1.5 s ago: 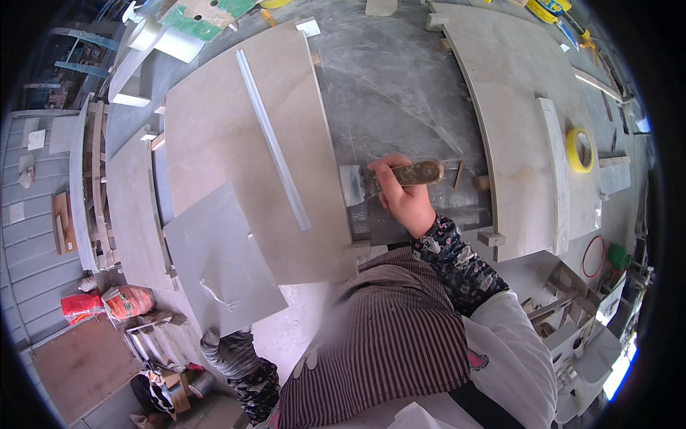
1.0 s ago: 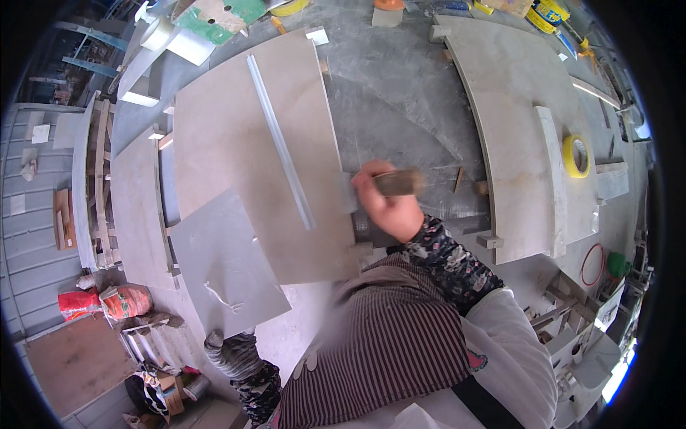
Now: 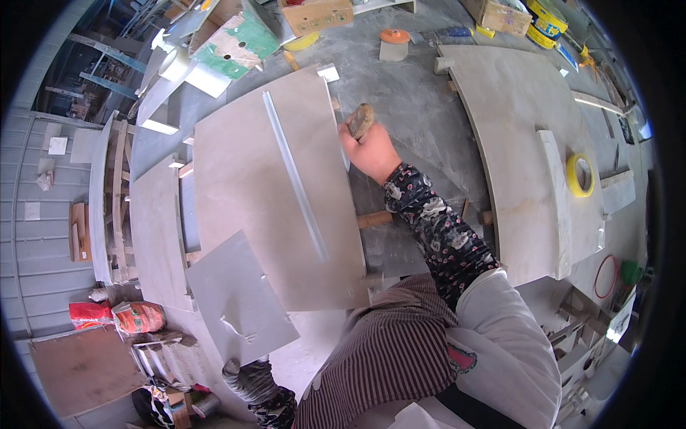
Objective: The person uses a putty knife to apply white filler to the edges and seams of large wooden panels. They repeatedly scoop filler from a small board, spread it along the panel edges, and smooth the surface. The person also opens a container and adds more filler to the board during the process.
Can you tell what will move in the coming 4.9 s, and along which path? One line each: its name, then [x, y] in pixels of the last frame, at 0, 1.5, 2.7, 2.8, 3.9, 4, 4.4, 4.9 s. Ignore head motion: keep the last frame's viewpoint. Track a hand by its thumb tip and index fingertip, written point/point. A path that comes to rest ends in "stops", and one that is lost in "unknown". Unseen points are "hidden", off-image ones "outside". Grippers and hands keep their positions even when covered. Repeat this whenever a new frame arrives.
putty knife with wooden handle: [355, 129] [328, 251] [383, 69] [381, 72] [346, 78] [351, 75] [361, 48] [344, 50]
small grey filler board: [240, 301] [272, 256] [251, 251] stops
left hand: [231, 363]/[230, 331] [274, 327]/[271, 283] [256, 300]/[253, 275] [256, 299]/[253, 275] [257, 291]/[258, 272] [258, 291]/[259, 271] [258, 295]/[259, 274] [259, 297]/[259, 277]
right hand: [340, 129]/[344, 132] [353, 267]/[322, 251] [389, 53]/[383, 64] [388, 56]/[382, 67] [335, 70]/[336, 77] [342, 63]/[341, 69] [352, 38]/[352, 44] [335, 43]/[336, 53]

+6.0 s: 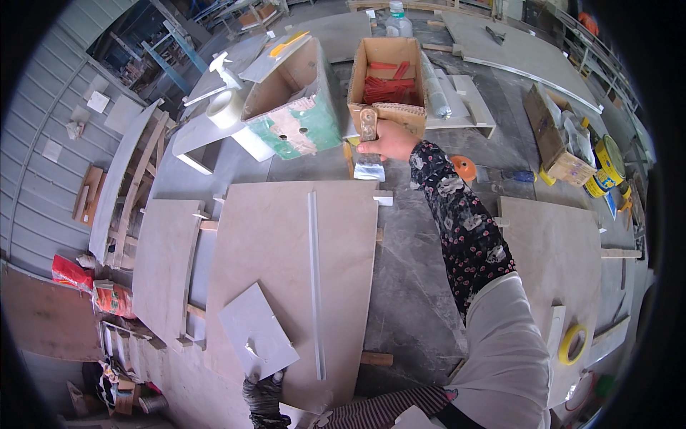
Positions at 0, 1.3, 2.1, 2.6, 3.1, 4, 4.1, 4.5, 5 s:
putty knife with wooden handle: [369, 145] [340, 149] [322, 145] [313, 149] [302, 143] [291, 155] [298, 151] [341, 145] [392, 147]
right hand: [359, 148]/[365, 142] [330, 156]/[336, 143] [311, 151]/[321, 137] [300, 151]/[309, 136] [290, 150]/[302, 137] [280, 160]/[286, 154] [289, 156]/[293, 152] [332, 141]/[335, 137] [386, 131]/[386, 130]

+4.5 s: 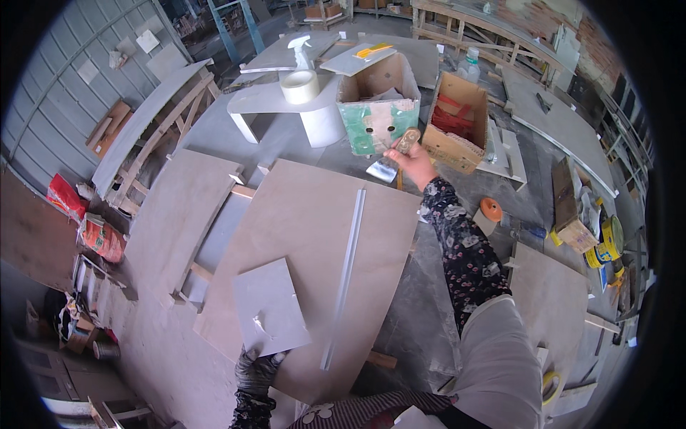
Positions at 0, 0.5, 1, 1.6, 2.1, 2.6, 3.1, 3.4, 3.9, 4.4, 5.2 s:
putty knife with wooden handle: [396, 157] [440, 173] [401, 292] [349, 367] [320, 403] outside outside outside outside outside outside
small grey filler board: [271, 308] [270, 308] [270, 322] [226, 354] [239, 380] [233, 391] [283, 405] [303, 405] outside outside outside
left hand: [256, 352]/[260, 327] [254, 348]/[260, 326] [257, 368]/[266, 338] [246, 416]/[241, 379] outside/[243, 404] outside/[239, 409] outside outside outside outside outside
right hand: [390, 151]/[393, 148] [440, 158]/[438, 157] [420, 277]/[416, 260] [395, 366]/[377, 356] [355, 410]/[341, 396] outside outside outside outside outside outside

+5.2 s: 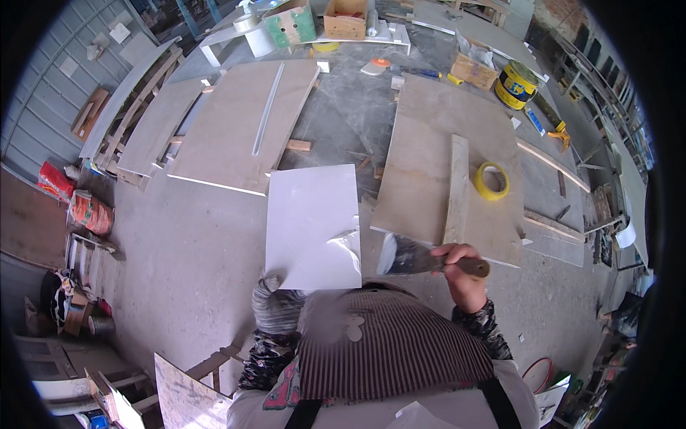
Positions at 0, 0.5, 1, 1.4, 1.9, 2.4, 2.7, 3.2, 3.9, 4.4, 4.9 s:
putty knife with wooden handle: [431, 261] [402, 269] [430, 262] [459, 269] [499, 307] [501, 317] [497, 301] [484, 291] [397, 235] [378, 215] [371, 213]
small grey filler board: [313, 228] [313, 242] [273, 236] [305, 212] [440, 218] [452, 214] stops
left hand: [276, 279]/[288, 255] [282, 300]/[283, 270] [247, 298]/[254, 270] [268, 246]/[279, 229] [409, 241]/[420, 226] [402, 236]/[398, 233] [355, 203]/[360, 184] [369, 204]/[371, 194] [342, 234]/[344, 216] [317, 274]/[321, 264] [316, 277]/[320, 266]
right hand: [446, 270]/[449, 261] [409, 278]/[411, 270] [441, 267]/[442, 259] [488, 265]/[483, 260] [520, 313]/[518, 308] [521, 325]/[520, 319] [520, 303]/[518, 299] [507, 290]/[502, 282] [400, 248]/[399, 234] [379, 225]/[377, 215] [372, 221]/[371, 212]

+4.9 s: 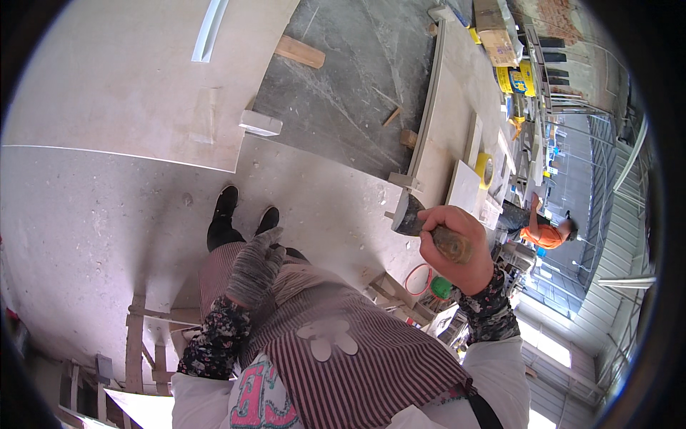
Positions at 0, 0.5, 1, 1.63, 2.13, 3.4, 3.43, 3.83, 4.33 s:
putty knife with wooden handle: [429, 227] [477, 257] [486, 289] [442, 249] [432, 226] [442, 241] [445, 242] [455, 235] [450, 248]
left hand: [281, 251]/[279, 232] [286, 249]/[286, 232] [312, 244]/[311, 231] [332, 244]/[325, 239] [262, 293]/[257, 282] [276, 295]/[267, 278] [275, 295]/[268, 278] [266, 285]/[257, 271] [270, 287]/[257, 273]
right hand: [428, 238]/[431, 228] [479, 268]/[487, 257] [502, 302]/[502, 289] [447, 257]/[449, 254] [435, 225]/[434, 220] [446, 241]/[441, 238] [449, 241]/[444, 239] [460, 231]/[453, 232] [453, 245]/[450, 246]

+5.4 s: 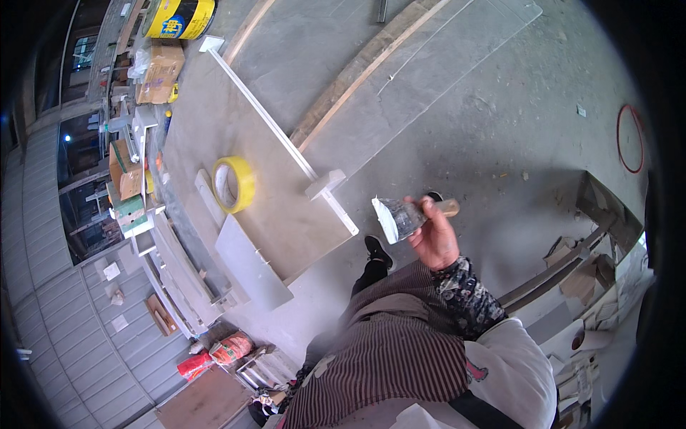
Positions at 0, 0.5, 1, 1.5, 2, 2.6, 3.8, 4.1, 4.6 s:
putty knife with wooden handle: [414, 216] [414, 201] [402, 202] [442, 246] [394, 296] [379, 308] hidden hidden hidden
small grey filler board: [252, 264] [252, 264] [252, 264] [252, 264] [245, 263] [251, 293] outside outside outside
left hand: [333, 336]/[331, 329] [332, 331]/[331, 323] [332, 331]/[333, 324] [295, 322]/[297, 304] [259, 300]/[265, 285] [253, 334]/[270, 316] outside outside outside
right hand: [426, 202]/[419, 203] [413, 191]/[412, 191] [391, 191]/[399, 197] [440, 236]/[440, 238] [412, 290]/[397, 277] [412, 326]/[398, 295] unknown

